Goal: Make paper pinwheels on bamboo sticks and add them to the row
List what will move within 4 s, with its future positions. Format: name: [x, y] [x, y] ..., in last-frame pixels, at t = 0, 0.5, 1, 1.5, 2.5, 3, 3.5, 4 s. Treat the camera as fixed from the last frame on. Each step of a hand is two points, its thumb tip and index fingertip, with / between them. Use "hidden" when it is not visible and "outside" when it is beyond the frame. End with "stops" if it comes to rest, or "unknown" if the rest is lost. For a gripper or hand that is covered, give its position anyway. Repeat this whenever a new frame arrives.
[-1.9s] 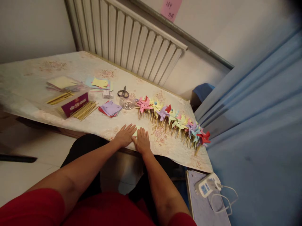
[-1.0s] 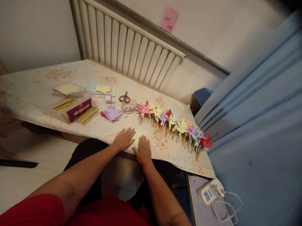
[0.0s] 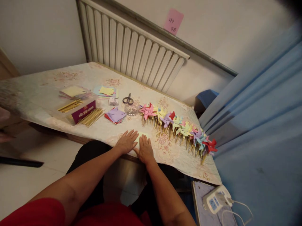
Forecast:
left hand: [136, 142]/[139, 136] [136, 142]/[139, 135] [136, 142]/[139, 135] [136, 142]/[139, 135] [145, 143]/[148, 139] [142, 142]/[144, 136] [137, 139]/[140, 134] [128, 134]/[130, 130]

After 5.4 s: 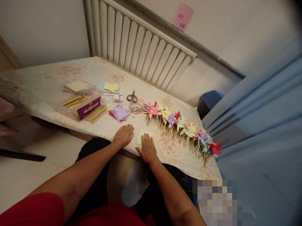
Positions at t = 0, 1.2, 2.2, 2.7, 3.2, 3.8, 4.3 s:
pale green pinwheel paper: [143, 139] [143, 139] [144, 124] [145, 123] [150, 128] stops
left hand: [133, 133]/[135, 129] [138, 125]/[138, 126] [142, 117]/[145, 126] [146, 123]/[146, 124] [150, 127]/[150, 129] [148, 121]/[151, 127] [147, 122]/[150, 126]
right hand: [137, 147]/[142, 136] [139, 146]/[141, 136] [145, 130]/[144, 122] [149, 129]/[152, 123] [152, 128]/[151, 128] stops

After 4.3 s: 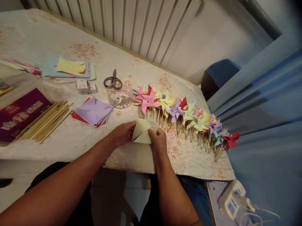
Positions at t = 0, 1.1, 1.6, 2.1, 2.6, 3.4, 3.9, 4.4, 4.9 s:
pale green pinwheel paper: [145, 131] [145, 131] [145, 132] [143, 135] [139, 130] [141, 136] [136, 122] [139, 124] [142, 124]
left hand: [138, 122]/[145, 126] [143, 129]/[143, 133] [143, 128]/[143, 134] [139, 124]/[139, 128] [136, 127]/[131, 126] [141, 136]/[141, 138] [136, 123]/[137, 121] [139, 125]/[140, 124] [141, 129]/[141, 131]

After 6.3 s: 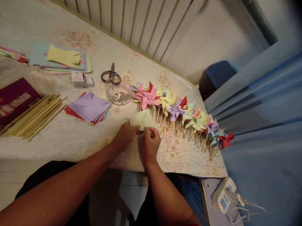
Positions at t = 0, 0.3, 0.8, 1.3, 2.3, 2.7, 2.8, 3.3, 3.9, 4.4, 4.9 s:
pale green pinwheel paper: [143, 122] [144, 128] [147, 130] [147, 131] [144, 128] [139, 122] [139, 122] [139, 122] [142, 124] stops
left hand: [142, 127]/[141, 128] [144, 130]/[145, 127] [145, 135]/[146, 132] [146, 134]/[146, 131] [146, 129]/[147, 129] [141, 122]/[139, 125] [140, 121]/[137, 124] [140, 122]/[138, 125] [142, 125]/[140, 129] stops
right hand: [148, 128]/[147, 130] [154, 126]/[152, 127] [148, 131]/[147, 128] [146, 129]/[147, 126] [145, 127]/[146, 124] [156, 129]/[156, 128] [153, 131]/[152, 128] [142, 131]/[141, 130] [145, 127]/[145, 131] stops

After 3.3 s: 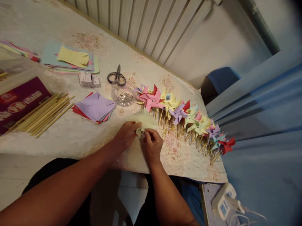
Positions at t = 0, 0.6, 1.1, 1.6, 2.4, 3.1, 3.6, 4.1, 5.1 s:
pale green pinwheel paper: [143, 124] [146, 126] [147, 125] [147, 125] [146, 124] [150, 135] [152, 132] [155, 128] [146, 123]
left hand: [144, 124]/[143, 127] [146, 127]/[144, 131] [146, 127]/[144, 131] [146, 127]/[144, 131] [145, 125]/[144, 128] [148, 138]/[146, 139] [150, 130]/[149, 133] [151, 131]/[150, 131] [145, 124]/[145, 126]
right hand: [146, 132]/[144, 131] [149, 129]/[148, 133] [149, 129]/[147, 133] [148, 129]/[147, 133] [164, 127]/[163, 128] [147, 135]/[147, 133] [149, 133]/[149, 129] unknown

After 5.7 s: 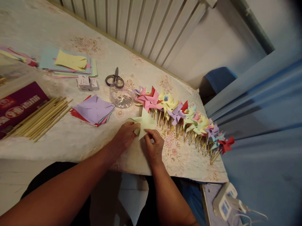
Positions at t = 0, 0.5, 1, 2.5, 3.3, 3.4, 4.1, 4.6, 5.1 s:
pale green pinwheel paper: [144, 124] [146, 126] [147, 126] [147, 127] [149, 136] [149, 136] [150, 135] [153, 130] [149, 130]
left hand: [142, 125]/[140, 127] [146, 127]/[144, 130] [147, 129]/[145, 130] [146, 129]/[144, 132] [147, 138]/[146, 138] [147, 139]/[146, 139] [149, 131]/[147, 134] [151, 134]/[150, 133] [150, 131]/[150, 130]
right hand: [147, 135]/[143, 131] [147, 131]/[146, 134] [147, 131]/[146, 135] [146, 130]/[146, 135] [148, 137]/[148, 135] [148, 137]/[148, 136] [149, 134]/[150, 134] [153, 129]/[154, 128] [147, 130]/[148, 130]

